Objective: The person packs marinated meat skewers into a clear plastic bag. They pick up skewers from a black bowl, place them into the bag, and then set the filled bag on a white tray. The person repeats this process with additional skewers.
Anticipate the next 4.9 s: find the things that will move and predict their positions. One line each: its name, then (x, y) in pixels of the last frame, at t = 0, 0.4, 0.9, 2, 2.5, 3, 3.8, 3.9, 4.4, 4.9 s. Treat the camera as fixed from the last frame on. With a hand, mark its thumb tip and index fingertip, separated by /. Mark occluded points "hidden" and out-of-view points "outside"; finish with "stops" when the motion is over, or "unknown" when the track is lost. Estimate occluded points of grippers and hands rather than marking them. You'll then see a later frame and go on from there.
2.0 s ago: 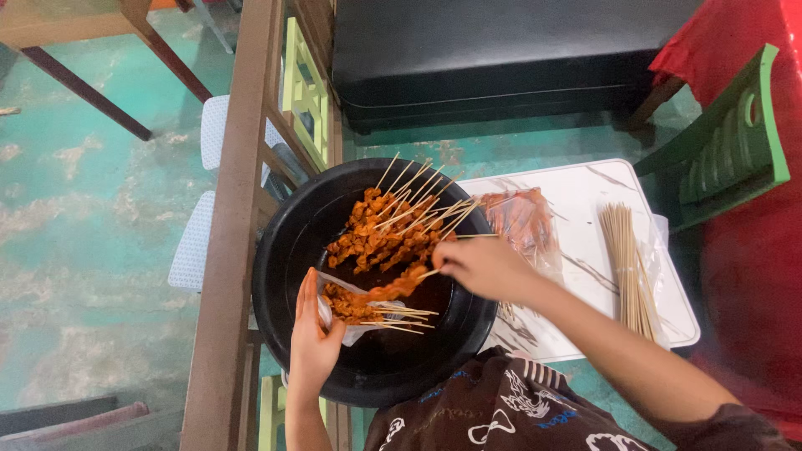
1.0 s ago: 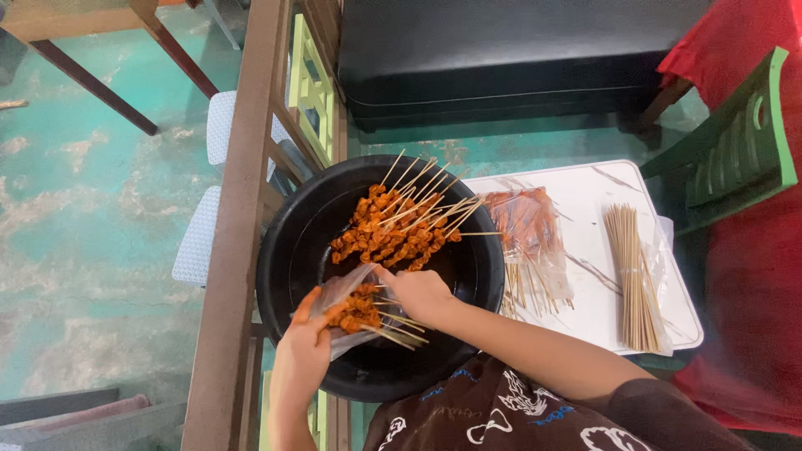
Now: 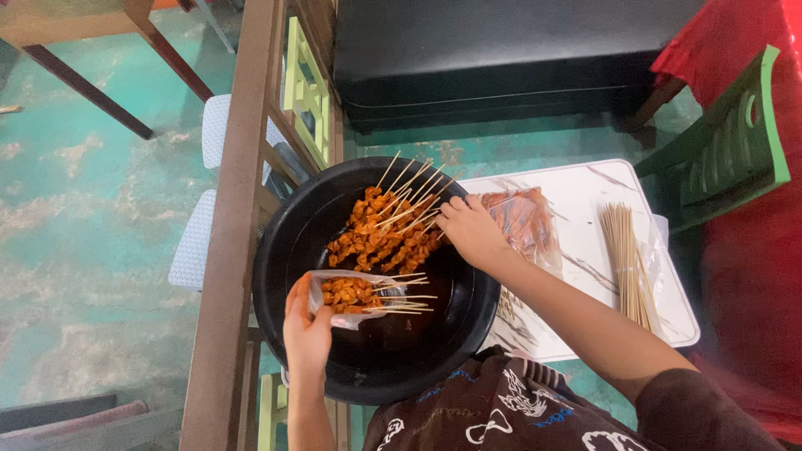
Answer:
marinated meat skewer: (414, 251) (409, 257) (356, 298) hidden hidden hidden hidden hidden hidden hidden
marinated meat skewer: hidden hidden hidden (409, 241) (389, 294) (354, 303) hidden hidden hidden hidden
marinated meat skewer: hidden hidden (440, 245) (440, 245) (440, 245) (440, 245) (445, 242) (450, 245) (412, 279) (352, 310)
left hand: (322, 308)/(311, 274) (326, 310)/(315, 273) (335, 311)/(325, 269) (328, 316)/(315, 275) (328, 315)/(317, 274) (336, 319)/(324, 275) stops
right hand: (454, 231)/(446, 225) (456, 237)/(462, 234) (401, 308)/(386, 301) (450, 220)/(447, 218) (437, 282)/(438, 278) (404, 315)/(389, 299) (476, 247)/(470, 241) (481, 248)/(475, 241) (462, 268)/(463, 264) (379, 342)/(377, 337)

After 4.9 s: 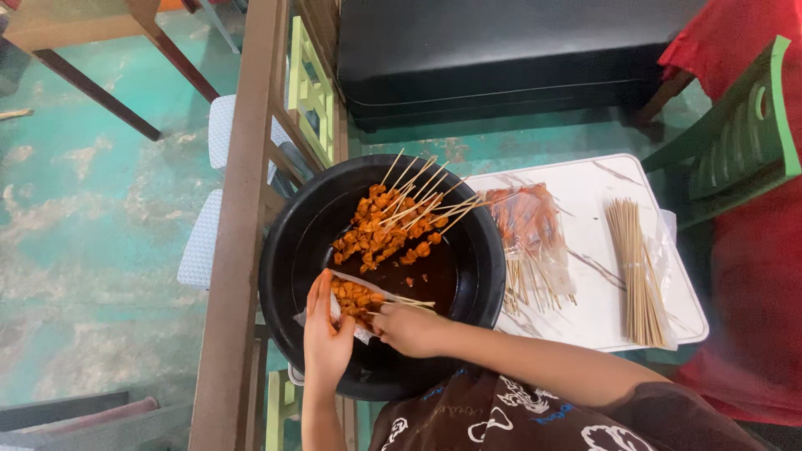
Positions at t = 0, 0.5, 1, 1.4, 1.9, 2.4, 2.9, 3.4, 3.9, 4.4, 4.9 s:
marinated meat skewer: (421, 249) (421, 252) (432, 254) (380, 297) (360, 302) hidden hidden hidden hidden hidden hidden
marinated meat skewer: hidden hidden hidden hidden hidden hidden (385, 247) (407, 256) (419, 292) (367, 300) hidden
left hand: (342, 317)/(328, 270) (337, 318)/(324, 270) (336, 319)/(324, 271) (341, 317)/(329, 269) (341, 321)/(330, 275) (345, 327)/(345, 291) (346, 323)/(340, 281) (343, 321)/(337, 278) (342, 318)/(332, 272) stops
right hand: (385, 341)/(383, 336) (462, 244)/(455, 231) (466, 239)/(469, 234) (427, 291)/(420, 287) (403, 304)/(373, 278) (408, 283)/(384, 281) (413, 223)/(402, 214) (468, 223)/(470, 222) (503, 266)/(502, 265) (411, 315)/(410, 310) (403, 237)/(398, 231)

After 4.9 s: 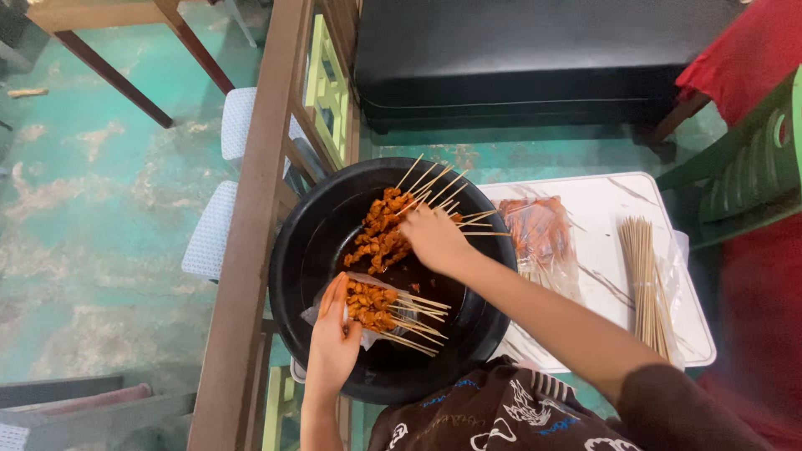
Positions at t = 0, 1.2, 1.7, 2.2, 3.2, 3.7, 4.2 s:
marinated meat skewer: (390, 248) (396, 302) (369, 300) hidden hidden hidden hidden
marinated meat skewer: hidden hidden hidden (397, 248) (378, 299) hidden hidden
right hand: (415, 240)/(411, 234) (448, 301)/(445, 298) (405, 312)/(410, 308) (441, 232)/(429, 221) (429, 304)/(416, 289) (405, 299)/(411, 294) (430, 231)/(421, 221)

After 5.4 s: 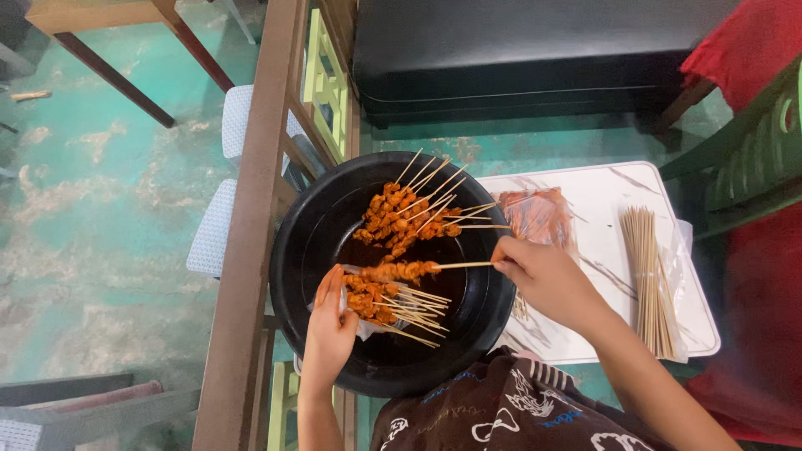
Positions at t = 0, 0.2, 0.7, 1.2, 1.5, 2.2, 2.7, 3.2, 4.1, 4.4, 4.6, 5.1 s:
marinated meat skewer: (402, 271) (388, 286) (375, 289) hidden hidden hidden hidden hidden hidden hidden hidden hidden
marinated meat skewer: (401, 247) (401, 247) (401, 247) (401, 247) (396, 248) (409, 237) (370, 292) (365, 299) hidden hidden hidden hidden
marinated meat skewer: hidden hidden hidden hidden hidden hidden hidden hidden (429, 236) (419, 248) (402, 292) (368, 300)
right hand: (499, 265)/(501, 262) (472, 274)/(474, 271) (449, 302)/(438, 286) (419, 291)/(415, 281) (431, 237)/(430, 232) (457, 215)/(458, 216) (427, 303)/(431, 300) (400, 328)/(396, 323) (472, 222)/(473, 220) (483, 237)/(484, 234) (461, 278)/(464, 274) (407, 313)/(392, 307)

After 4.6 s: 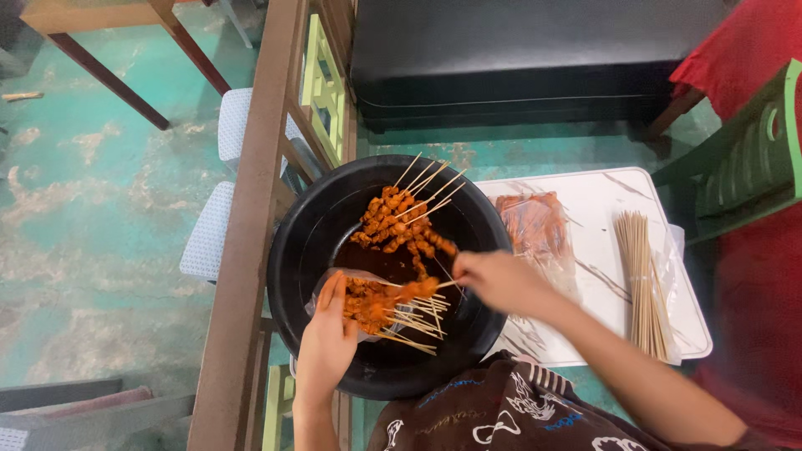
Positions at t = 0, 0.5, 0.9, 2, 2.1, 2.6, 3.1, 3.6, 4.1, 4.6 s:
marinated meat skewer: (401, 294) (366, 302) hidden hidden hidden hidden hidden hidden hidden hidden
marinated meat skewer: (440, 242) (440, 242) (445, 245) (460, 255) (454, 255) (367, 295) hidden hidden hidden hidden
right hand: (460, 280)/(462, 277) (406, 315)/(390, 309) (413, 265)/(417, 264) (492, 259)/(506, 259) (493, 260)/(503, 260) (399, 298)/(405, 294) (424, 253)/(428, 253) (432, 293)/(445, 285) (444, 265)/(448, 264) (485, 283)/(492, 286)

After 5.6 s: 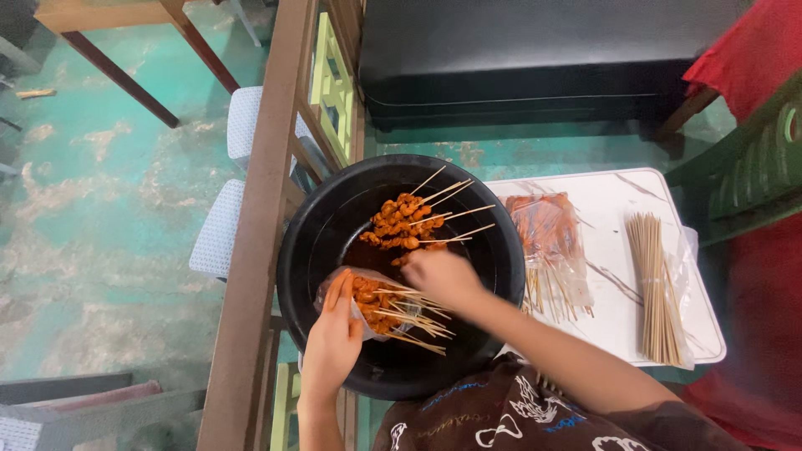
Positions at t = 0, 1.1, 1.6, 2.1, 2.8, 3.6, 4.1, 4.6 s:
marinated meat skewer: hidden (457, 261) (455, 260) (379, 288) hidden hidden hidden hidden
marinated meat skewer: (393, 242) (393, 242) (393, 242) (393, 242) (393, 242) (394, 253) (410, 244) (436, 264)
right hand: (411, 276)/(416, 273) (490, 268)/(498, 267) (515, 264)/(521, 269) (423, 294)/(428, 298) (467, 241)/(463, 237) (429, 269)/(441, 260) (453, 242)/(457, 242) (497, 261)/(506, 259)

